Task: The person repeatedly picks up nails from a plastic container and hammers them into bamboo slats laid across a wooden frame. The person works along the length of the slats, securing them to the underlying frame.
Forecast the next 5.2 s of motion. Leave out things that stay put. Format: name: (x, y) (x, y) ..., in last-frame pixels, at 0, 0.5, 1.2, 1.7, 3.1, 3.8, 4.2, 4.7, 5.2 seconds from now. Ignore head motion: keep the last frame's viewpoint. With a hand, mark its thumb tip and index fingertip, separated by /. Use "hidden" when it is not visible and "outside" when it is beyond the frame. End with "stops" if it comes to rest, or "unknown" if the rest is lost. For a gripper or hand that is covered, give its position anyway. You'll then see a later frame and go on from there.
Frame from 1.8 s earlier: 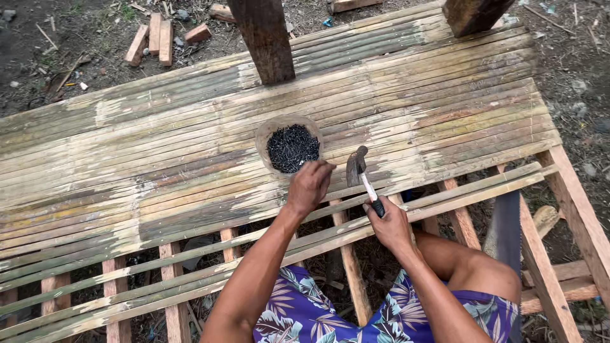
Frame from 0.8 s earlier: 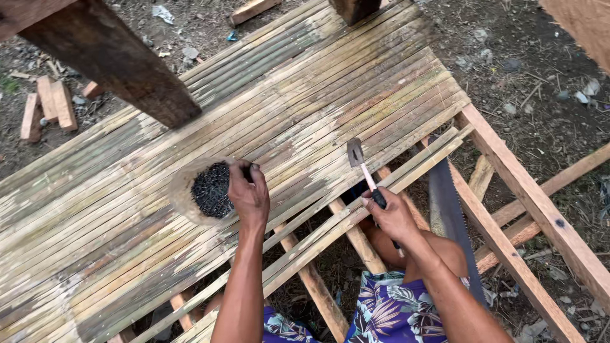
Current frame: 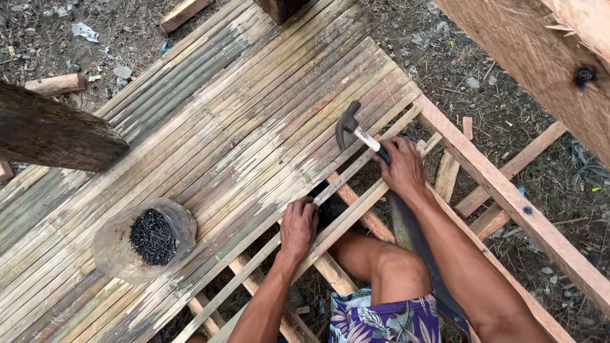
claw hammer: (363, 137) (423, 172) (464, 196) (354, 133) (424, 112) (436, 119) (469, 132) (419, 104) (280, 231)
hand saw: (419, 252) (419, 252) (489, 259) (509, 255) stops
long bamboo slat: (224, 293) (257, 271) (257, 271) (248, 275) (268, 242) (290, 222) (224, 295) stops
left hand: (315, 216)/(313, 208) (373, 206)/(374, 196) (421, 206)/(423, 198) (324, 201)/(322, 196) (387, 125)/(389, 118) (416, 107)/(414, 101) (392, 118)/(404, 91) (285, 206)/(291, 195) (164, 252)/(158, 246)
right hand: (379, 158)/(383, 147) (418, 195)/(429, 194) (465, 226)/(469, 222) (370, 154)/(370, 136) (413, 146)/(426, 133) (439, 155)/(439, 156) (459, 133)/(458, 128) (418, 138)/(417, 146) (296, 260)/(302, 259)

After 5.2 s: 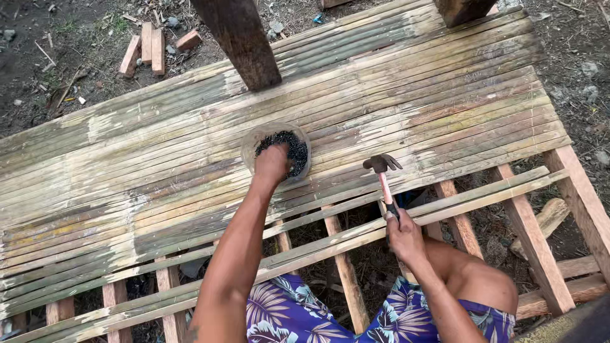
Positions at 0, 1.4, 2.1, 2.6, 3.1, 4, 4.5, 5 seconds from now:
claw hammer: (384, 186) (541, 189) (512, 172) (580, 183) (484, 168) (399, 191) (431, 194) (396, 193)
left hand: (289, 162)/(285, 156) (498, 160)/(501, 154) (476, 152)/(493, 136) (455, 159)/(477, 138) (363, 166)/(371, 154) (296, 159)/(295, 158) (296, 163)/(290, 155) (301, 167)/(298, 166)
right hand: (390, 212)/(391, 217) (537, 221)/(533, 220) (518, 203)/(521, 197) (546, 197)/(540, 198) (476, 199)/(470, 205) (395, 220)/(396, 229) (423, 222)/(421, 226) (390, 223)/(392, 231)

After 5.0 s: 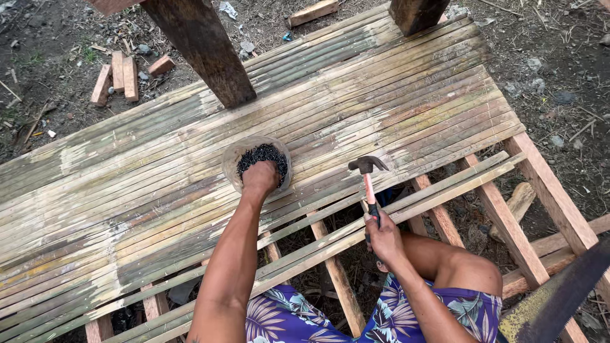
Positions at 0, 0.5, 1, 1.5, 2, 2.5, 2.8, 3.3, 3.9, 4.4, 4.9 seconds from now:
claw hammer: (369, 188) (400, 185) (463, 177) (470, 184) (430, 178) (432, 182) (370, 187) (356, 195) (388, 209) (401, 206) (410, 205)
long bamboo slat: (191, 274) (191, 274) (191, 274) (191, 274) (191, 274) (191, 274) (191, 274) (191, 274) (191, 274) (225, 257) (224, 255)
left hand: (276, 174)/(274, 173) (355, 156)/(359, 152) (421, 161)/(418, 157) (404, 160)/(413, 146) (385, 183)/(391, 165) (338, 186)/(342, 176) (301, 167)/(303, 159) (284, 161)/(281, 154) (348, 186)/(352, 179) (367, 188)/(366, 184) (332, 196)/(339, 173)
right hand: (366, 216)/(369, 223) (399, 212)/(398, 218) (454, 205)/(452, 208) (446, 196)/(450, 191) (436, 198)/(434, 197) (427, 202)/(427, 201) (376, 211)/(380, 213) (364, 219)/(368, 221) (390, 234)/(392, 244) (402, 233)/(402, 232) (409, 239)/(407, 230)

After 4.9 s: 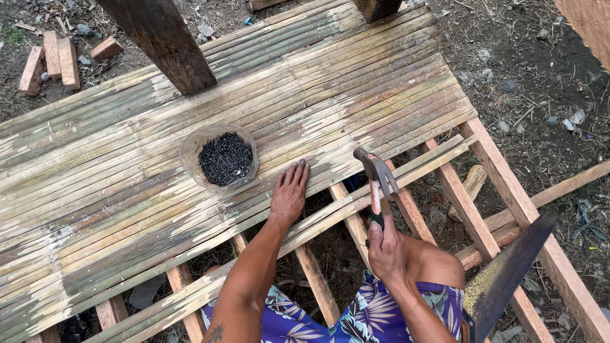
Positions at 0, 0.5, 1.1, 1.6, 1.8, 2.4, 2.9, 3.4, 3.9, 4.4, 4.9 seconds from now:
claw hammer: (376, 193) (356, 201) (345, 191) (303, 186) (304, 183) (310, 204) (301, 206) (299, 206) (302, 206) (313, 203) (290, 208)
long bamboo slat: (191, 252) (172, 253) stops
left hand: (300, 187)/(307, 164) (299, 186)/(307, 164) (300, 189)/(298, 176) (248, 155)/(249, 155) (244, 152)/(245, 148) (228, 157)/(229, 149) (276, 201)/(275, 196) (280, 203)/(280, 197) (252, 206)/(257, 180) stops
right hand: (375, 227)/(373, 218) (358, 223)/(359, 225) (349, 217)/(351, 221) (314, 207)/(320, 213) (313, 206)/(318, 215) (322, 227)/(326, 235) (315, 229)/(321, 231) (312, 232)/(316, 236) (316, 233)/(322, 235) (318, 232)/(318, 230) (307, 228)/(312, 229)

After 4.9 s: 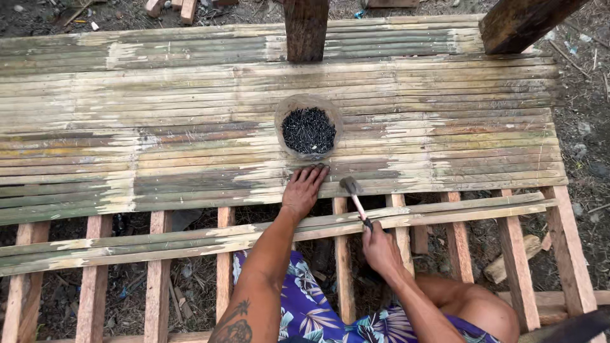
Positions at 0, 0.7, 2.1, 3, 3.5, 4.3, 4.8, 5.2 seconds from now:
claw hammer: (356, 202) (350, 170) (340, 193) (309, 206) (302, 191) (316, 199) (318, 196) (320, 194)
left hand: (318, 183)/(328, 162) (313, 140)/(313, 143) (280, 169)/(283, 164) (290, 192)/(289, 189) (276, 194)/(272, 179) (277, 194)/(270, 175) (310, 135)/(311, 133) (310, 126)/(310, 128)
right hand: (366, 227)/(369, 230) (353, 194)/(353, 202) (345, 216)/(347, 223) (321, 228)/(325, 232) (314, 215)/(317, 220) (327, 220)/(334, 221) (329, 218)/(335, 221) (330, 214)/(334, 220)

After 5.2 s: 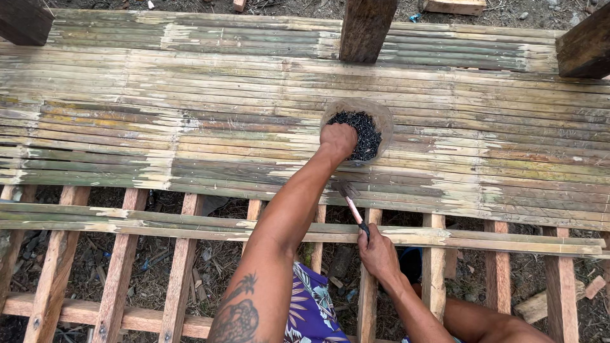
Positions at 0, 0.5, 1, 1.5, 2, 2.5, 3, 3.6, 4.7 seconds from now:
claw hammer: (353, 209) (349, 204) (283, 198) (273, 197) (304, 197) (289, 204) (284, 189) (315, 187) (266, 169)
left hand: (350, 136)/(349, 138) (284, 149)/(287, 137) (254, 187)/(251, 181) (255, 186)/(251, 181) (246, 194)/(239, 181) (242, 194)/(236, 180) (238, 193)/(236, 180) (349, 137)/(350, 140) (242, 190)/(247, 193)
right hand: (361, 231)/(364, 238) (357, 225)/(362, 227) (298, 227)/(304, 226) (285, 214)/(290, 214) (304, 223)/(300, 224) (283, 228)/(291, 222) (297, 208)/(307, 208) (322, 204)/(324, 209) (267, 205)/(272, 199)

